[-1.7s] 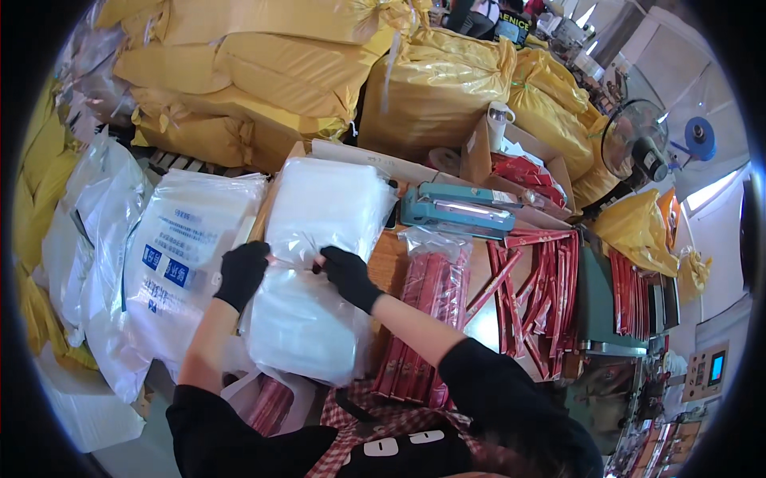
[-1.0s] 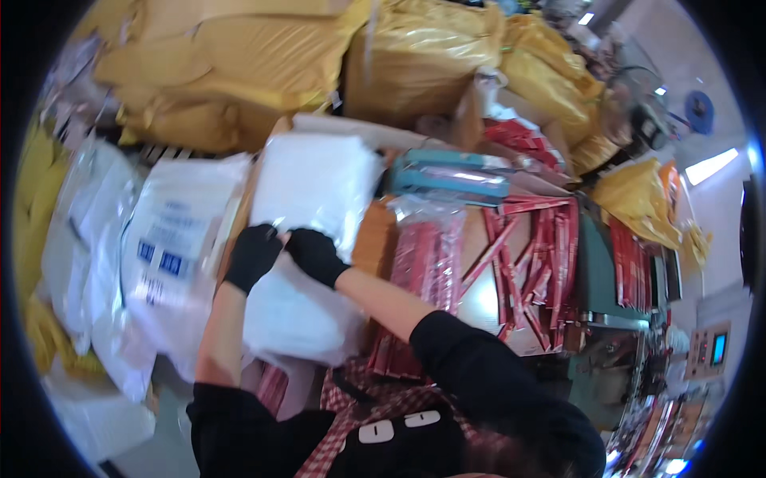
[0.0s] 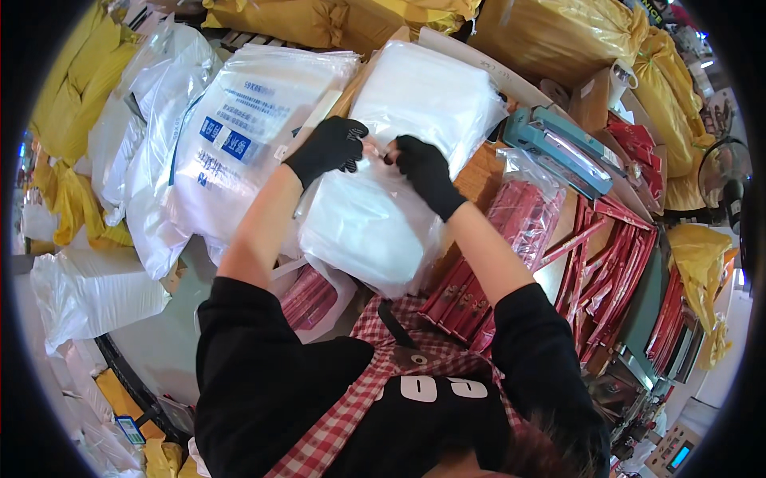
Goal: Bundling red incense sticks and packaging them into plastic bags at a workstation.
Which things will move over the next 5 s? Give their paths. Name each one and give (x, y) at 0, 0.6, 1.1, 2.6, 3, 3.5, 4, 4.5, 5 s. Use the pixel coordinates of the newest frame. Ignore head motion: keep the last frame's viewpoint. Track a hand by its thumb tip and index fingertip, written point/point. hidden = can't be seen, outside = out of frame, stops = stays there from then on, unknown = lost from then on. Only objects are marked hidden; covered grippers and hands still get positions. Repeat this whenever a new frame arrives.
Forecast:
thin tying string: (377, 149) (376, 140) (407, 139) (411, 134) (400, 142) (410, 137) (398, 142) (400, 142) (392, 146)
left hand: (369, 144)/(365, 145) (352, 129)/(345, 124) (397, 155)/(403, 146) (386, 151)/(387, 146) (397, 143)/(393, 146) (388, 152)/(391, 147) (397, 145)/(393, 142) (399, 141)/(398, 148) (387, 145)/(388, 149)
right hand: (395, 150)/(391, 148) (397, 142)/(400, 140) (402, 146)/(397, 148) (393, 154)/(398, 150) (401, 151)/(409, 142) (400, 154)/(403, 150) (405, 150)/(408, 143) (407, 155)/(412, 145) (397, 162)/(402, 154)

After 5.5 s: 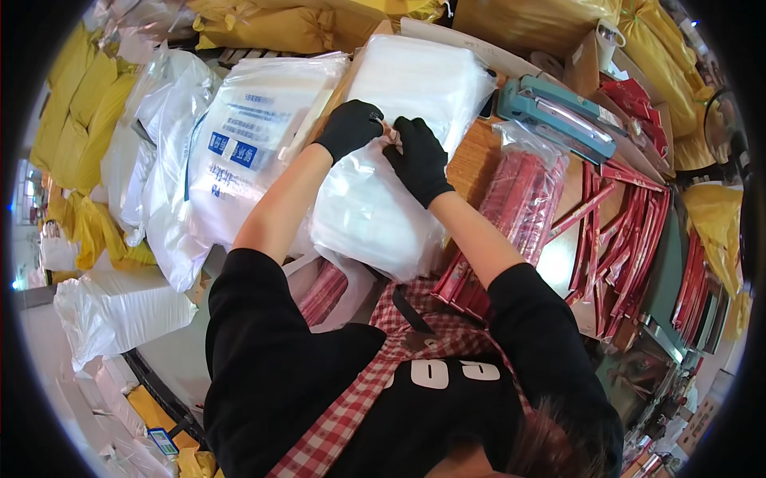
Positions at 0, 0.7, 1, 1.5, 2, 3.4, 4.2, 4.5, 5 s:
filled bag of red stick packets: (515, 213) (515, 213) (507, 232) (475, 250) (628, 263) (547, 207) (534, 193) (495, 204) (505, 193)
left hand: (382, 127)/(376, 125) (454, 192)/(452, 158) (451, 244)/(458, 215) (413, 320)/(412, 307) (632, 126)/(645, 118) (542, 193)/(539, 185) (515, 198)/(512, 184) (469, 217)/(465, 191) (541, 237)/(545, 208)
right hand: (390, 140)/(398, 132) (525, 211)/(546, 203) (524, 285)/(533, 269) (487, 341)/(488, 326) (700, 229)/(706, 218) (623, 81)/(637, 70) (601, 144)/(625, 137) (568, 300)/(586, 293) (560, 325)/(570, 317)

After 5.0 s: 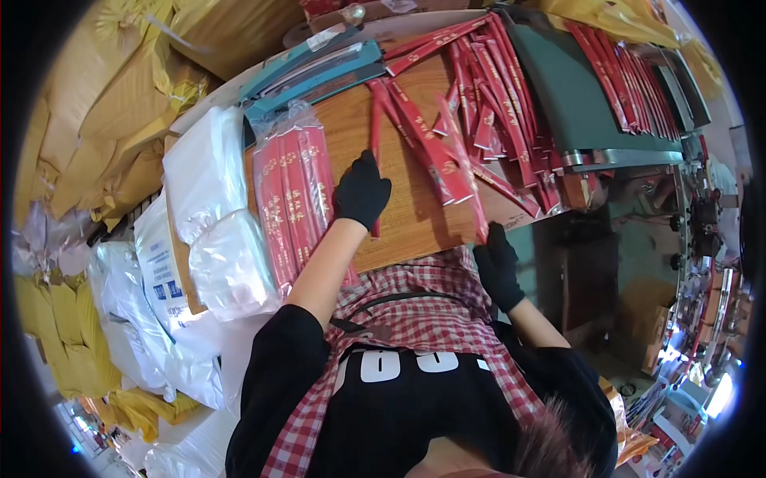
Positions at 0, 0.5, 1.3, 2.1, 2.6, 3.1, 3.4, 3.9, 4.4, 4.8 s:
bunch of red stick packets: (479, 114) (479, 114) (479, 114) (430, 154) (408, 200) (419, 185) (434, 234) (423, 205) (340, 101) (354, 98)
left hand: (386, 180)/(367, 155) (421, 83)/(416, 57) (381, 111)/(366, 91) (424, 165)/(403, 136) (395, 171)/(397, 170) (341, 151)/(367, 115) (380, 196)/(388, 158) (394, 187)/(380, 124) (334, 126)/(280, 52) (350, 122)/(312, 73)
right hand: (474, 241)/(483, 224) (495, 222)/(501, 206) (490, 225)/(498, 212) (435, 173)/(442, 162) (408, 179)/(399, 165) (431, 159)/(408, 143) (424, 179)/(402, 163) (397, 118)/(373, 131) (392, 171)/(393, 21) (364, 142)/(369, 46)

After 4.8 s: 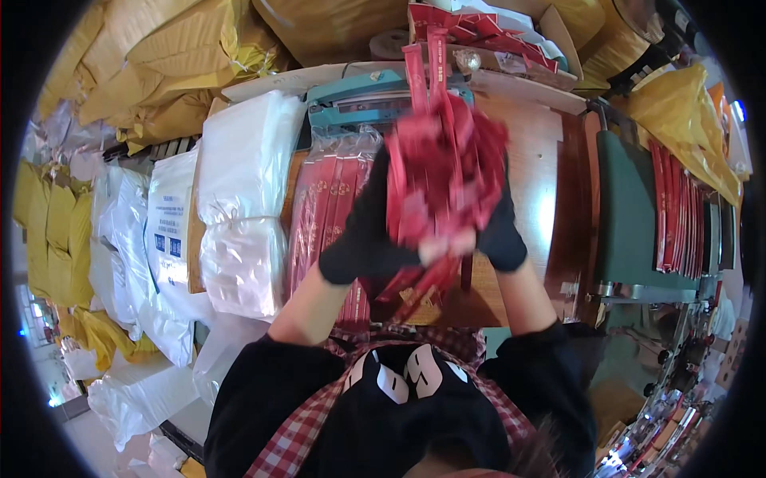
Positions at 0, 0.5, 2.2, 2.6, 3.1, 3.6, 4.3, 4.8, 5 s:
bunch of red stick packets: (443, 179) (423, 176) (427, 307) (447, 272) (450, 259) (365, 322) (325, 360) (309, 367) (287, 370)
left hand: (436, 221)/(410, 133) (422, 146)/(405, 107) (421, 346)/(406, 206) (437, 341)/(418, 187) (445, 329)/(409, 160) (357, 274)/(394, 235) (313, 326)/(364, 271) (299, 332)/(350, 256) (274, 335)/(324, 261)
right hand: (440, 241)/(478, 124) (415, 115)/(442, 90) (414, 366)/(523, 173) (430, 340)/(516, 172) (453, 344)/(489, 155) (383, 236)/(389, 165) (375, 288)/(334, 265) (327, 294)/(312, 281) (288, 315)/(267, 254)

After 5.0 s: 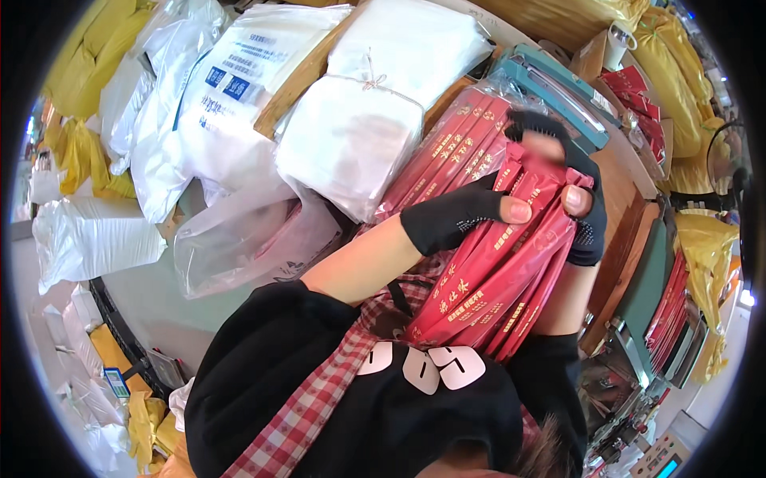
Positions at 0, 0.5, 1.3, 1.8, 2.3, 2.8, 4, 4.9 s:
bunch of red stick packets: (505, 253) (479, 240) (469, 232) (450, 217) (466, 223) (498, 242) (496, 271) (497, 214)
single clear plastic bag: hidden hidden (362, 139) (405, 115) (406, 120) (467, 108) (491, 163) (496, 122)
left hand: (536, 205)/(565, 173) (507, 190)/(525, 161) (343, 102)/(358, 114) (352, 97)/(367, 102) (353, 106)/(360, 114) (543, 123)/(528, 124) (536, 248)/(538, 234) (449, 194)/(440, 155)
right hand: (580, 193)/(528, 131) (554, 173)/(511, 153) (534, 148)/(494, 143) (479, 125)/(451, 129) (505, 135)/(480, 140) (543, 149)/(514, 126) (560, 219)/(540, 205) (557, 217)/(544, 209)

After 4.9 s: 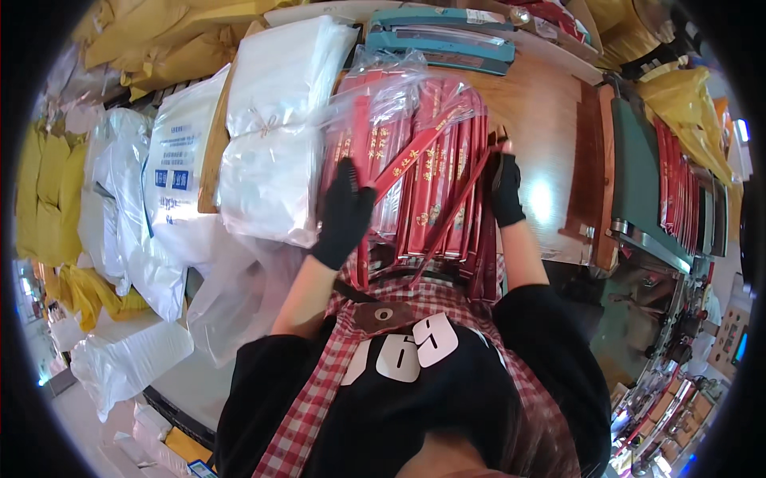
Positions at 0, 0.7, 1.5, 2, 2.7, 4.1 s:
bunch of red stick packets: (445, 173) (463, 186) (443, 189) (439, 189) (440, 186) (455, 197)
left hand: (369, 185)/(344, 156) (489, 193)/(476, 173) (455, 178)/(419, 175) (428, 185)/(415, 172) (432, 141)/(436, 136) (432, 150)/(426, 125)
right hand: (504, 146)/(490, 145) (478, 203)/(477, 187) (461, 166)/(469, 165) (435, 172)/(477, 141) (444, 142)/(450, 126) (498, 171)/(530, 156)

